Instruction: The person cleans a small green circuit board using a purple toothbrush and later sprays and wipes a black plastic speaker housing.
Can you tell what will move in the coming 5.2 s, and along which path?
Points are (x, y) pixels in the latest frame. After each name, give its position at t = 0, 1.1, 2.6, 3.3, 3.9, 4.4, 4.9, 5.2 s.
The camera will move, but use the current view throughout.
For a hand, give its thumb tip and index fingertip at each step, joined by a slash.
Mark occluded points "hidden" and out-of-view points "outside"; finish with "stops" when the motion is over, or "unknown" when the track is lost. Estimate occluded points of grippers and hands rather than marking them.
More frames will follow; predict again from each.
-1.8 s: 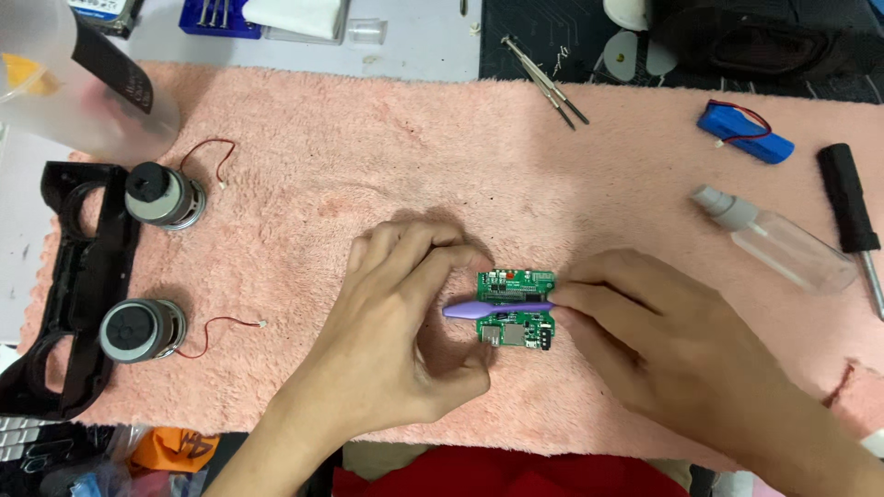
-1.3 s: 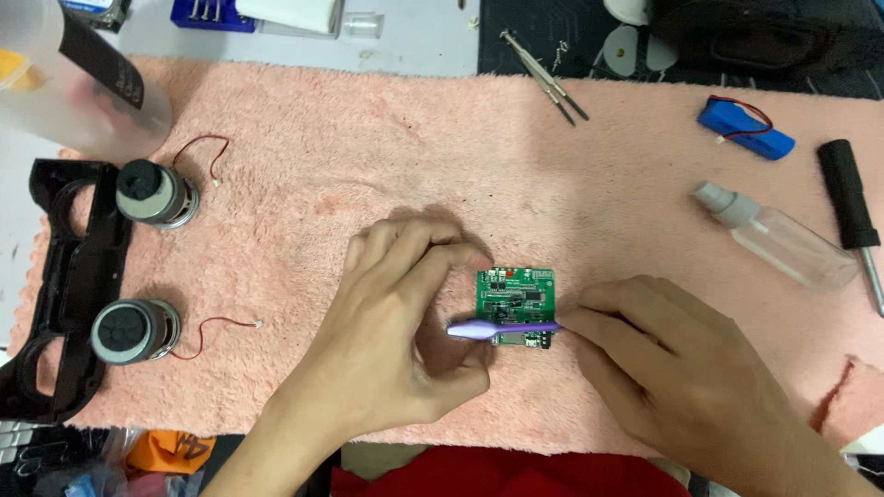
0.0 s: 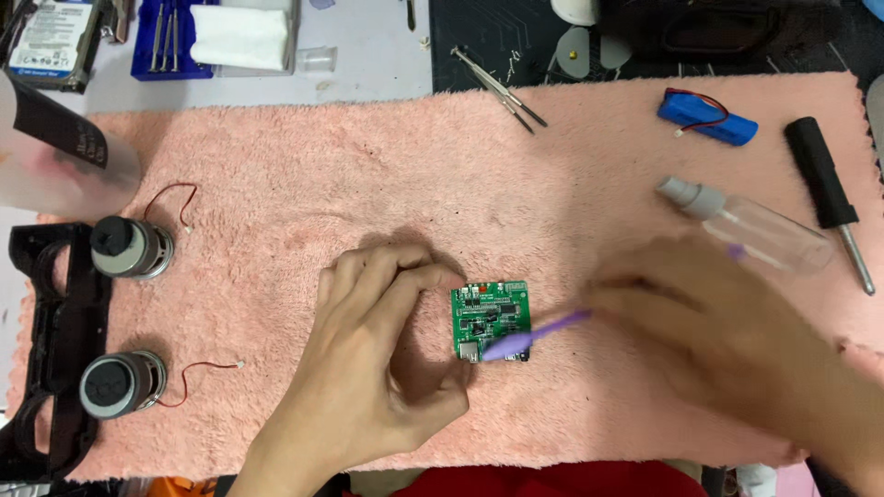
small green circuit board: (492, 320) (496, 321) (487, 318) (492, 320) (519, 316) (541, 350) (504, 348) (504, 346)
purple toothbrush: (602, 308) (802, 248) (637, 269) (665, 269) (717, 290) (738, 293) (695, 299) (631, 288)
left hand: (470, 377)/(460, 284) (468, 392)/(473, 271) (494, 366)/(485, 284) (495, 367)/(490, 288) (461, 298)/(507, 267) (526, 384)/(533, 293) (448, 412)/(493, 289) (483, 403)/(490, 263)
right hand: (632, 306)/(583, 294) (750, 259)/(756, 183) (594, 297)/(575, 288) (621, 306)/(614, 291) (689, 287)/(688, 264) (709, 290)/(710, 270) (679, 303)/(662, 276) (589, 298)/(577, 291)

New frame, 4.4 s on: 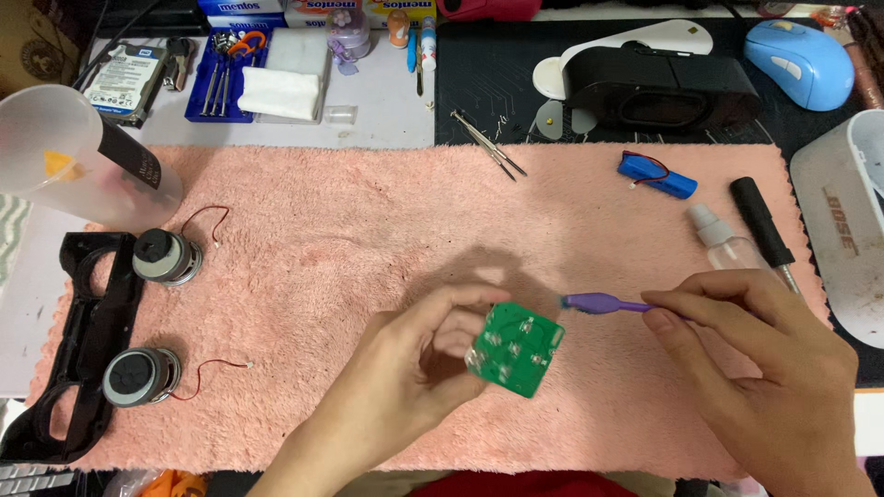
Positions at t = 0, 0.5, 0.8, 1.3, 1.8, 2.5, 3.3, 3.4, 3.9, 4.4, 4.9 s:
small green circuit board: (517, 349) (486, 347) (486, 347) (483, 342) (483, 343) (481, 346) (487, 345) stops
purple toothbrush: (677, 312) (644, 317) (592, 304) (563, 323) (566, 328) (596, 314) (589, 330) (625, 307) (585, 316) (613, 295) (598, 323)
left hand: (504, 379)/(511, 301) (438, 402)/(479, 296) (467, 399)/(477, 276) (471, 391)/(470, 278) (469, 396)/(471, 286) (473, 395)/(470, 284) (472, 397)/(478, 285) (481, 392)/(475, 283) (480, 396)/(483, 277) (486, 390)/(479, 277) (480, 398)/(476, 275)
right hand: (656, 310)/(655, 292) (632, 320)/(618, 297) (559, 313)/(549, 306) (528, 356)/(517, 344) (532, 361)/(524, 348) (557, 338)/(555, 326) (560, 351)/(550, 342) (594, 323)/(581, 312) (551, 332)/(547, 324) (571, 304)/(571, 298) (564, 340)/(556, 328)

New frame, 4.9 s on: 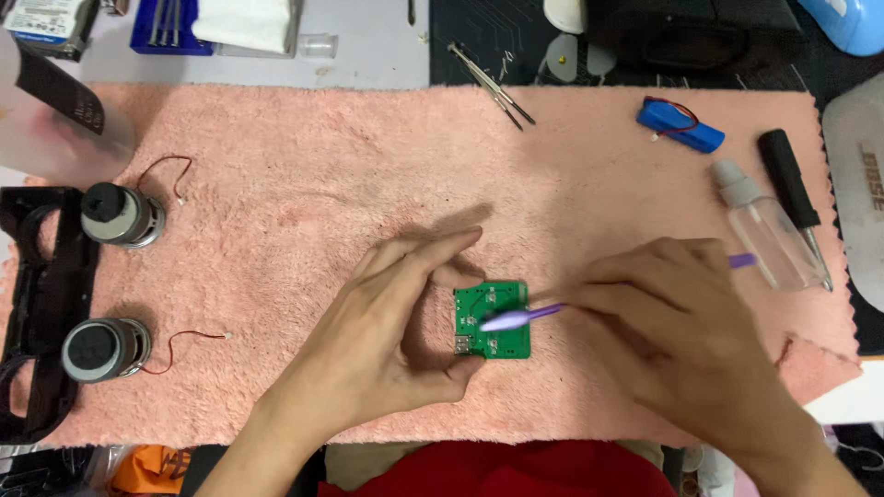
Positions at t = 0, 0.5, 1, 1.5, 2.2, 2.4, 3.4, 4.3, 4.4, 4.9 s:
purple toothbrush: (613, 294) (575, 283) (587, 254) (572, 247) (571, 235) (565, 259) (604, 259) (679, 239) (646, 241) (646, 301)
left hand: (481, 374)/(479, 241) (479, 374)/(474, 236) (474, 370)/(475, 242) (473, 380)/(471, 253) (465, 377)/(469, 247) (469, 381)/(475, 238) (474, 371)/(477, 248) (478, 373)/(481, 265) stops
right hand: (574, 313)/(565, 299) (522, 297)/(526, 299) (540, 280)/(536, 268) (533, 268)/(526, 260) (535, 261)/(521, 249) (537, 291)/(523, 273) (582, 279)/(563, 286) (635, 272)/(638, 274) (601, 260)/(593, 252) (615, 332)/(601, 326)

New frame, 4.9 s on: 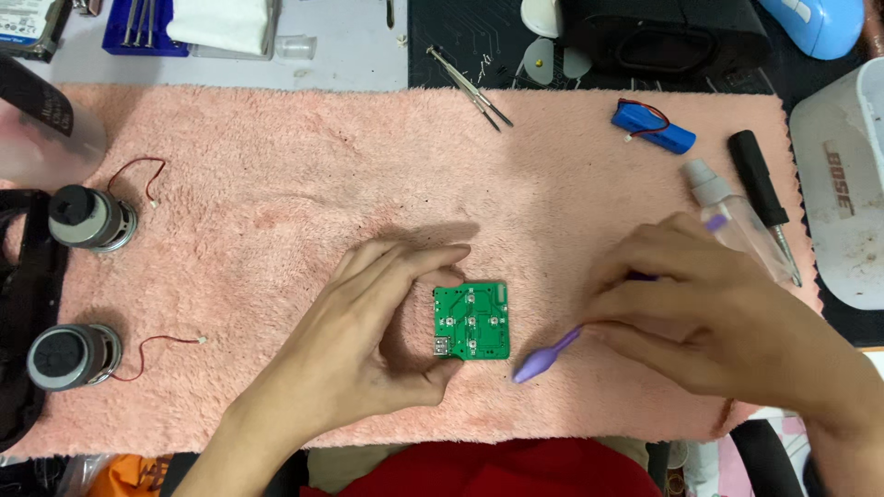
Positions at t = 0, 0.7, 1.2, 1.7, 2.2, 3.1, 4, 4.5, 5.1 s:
purple toothbrush: (620, 298) (608, 275) (649, 289) (654, 286) (632, 299) (653, 258) (683, 320) (574, 274) (597, 251)
left hand: (458, 371)/(460, 268) (472, 369)/(471, 253) (472, 368)/(468, 256) (482, 370)/(465, 260) (482, 369)/(471, 261) (483, 375)/(471, 261) (484, 370)/(477, 278) (487, 370)/(485, 289) (486, 369)/(475, 281)
right hand: (591, 329)/(578, 323) (556, 275)/(561, 277) (592, 294)/(591, 298) (592, 285)/(596, 297) (580, 310)/(575, 308) (598, 246)/(608, 249) (643, 348)/(630, 341) (532, 306)/(524, 299) (536, 268)/(546, 266)

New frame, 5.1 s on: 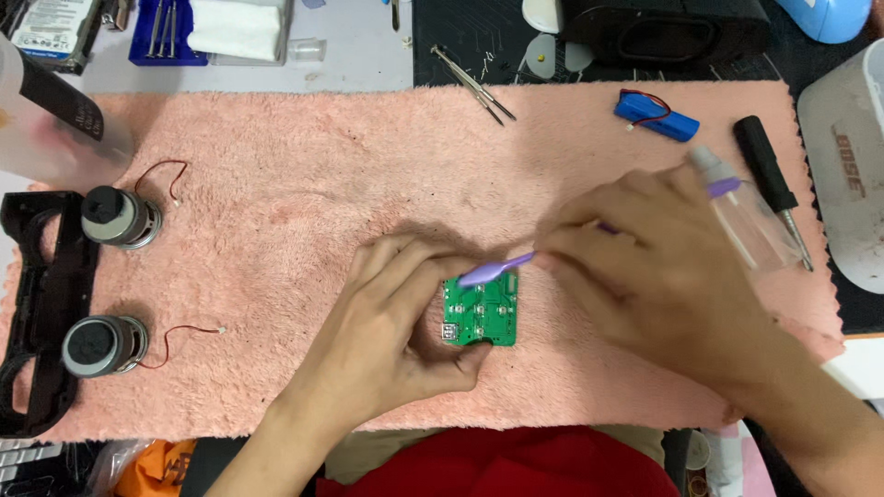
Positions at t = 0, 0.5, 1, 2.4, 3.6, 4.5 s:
purple toothbrush: (598, 235) (585, 254) (633, 264) (681, 310) (679, 314) (609, 278)
left hand: (492, 353)/(479, 266) (492, 362)/(483, 264) (482, 359)/(483, 272) (600, 327)/(577, 251) (551, 255)/(568, 251) (465, 370)/(489, 222)
right hand: (539, 253)/(549, 251) (534, 262)/(535, 265) (572, 260)/(570, 267) (650, 291)/(647, 301) (640, 298)/(638, 292) (573, 280)/(565, 272)

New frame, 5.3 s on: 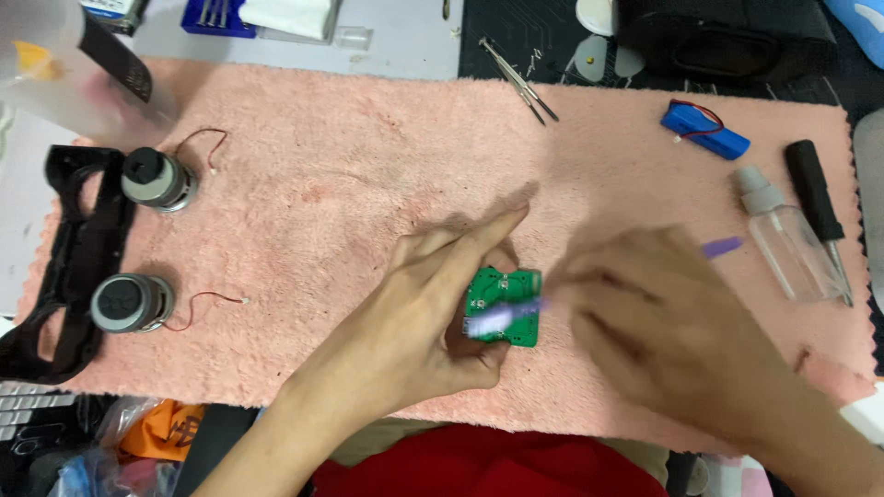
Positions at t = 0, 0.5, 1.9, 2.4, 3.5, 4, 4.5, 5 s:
small green circuit board: (503, 306) (504, 308) (424, 252) (412, 230) (256, 188) stops
purple toothbrush: (601, 287) (609, 293) (669, 279) (669, 279) (669, 279) (669, 279) (574, 240) (457, 397)
left hand: (505, 360)/(523, 200) (505, 365)/(528, 202) (344, 240)/(456, 241) (314, 211)/(408, 225) outside/(15, 280) (191, 356)/(229, 303) outside/(502, 429) (391, 464)/outside
right hand: (559, 312)/(552, 306) (576, 319)/(553, 303) (451, 359)/(492, 292) (410, 317)/(447, 234) outside/(169, 458) (406, 290)/(396, 252) (552, 237)/(548, 228) (403, 419)/(435, 415)

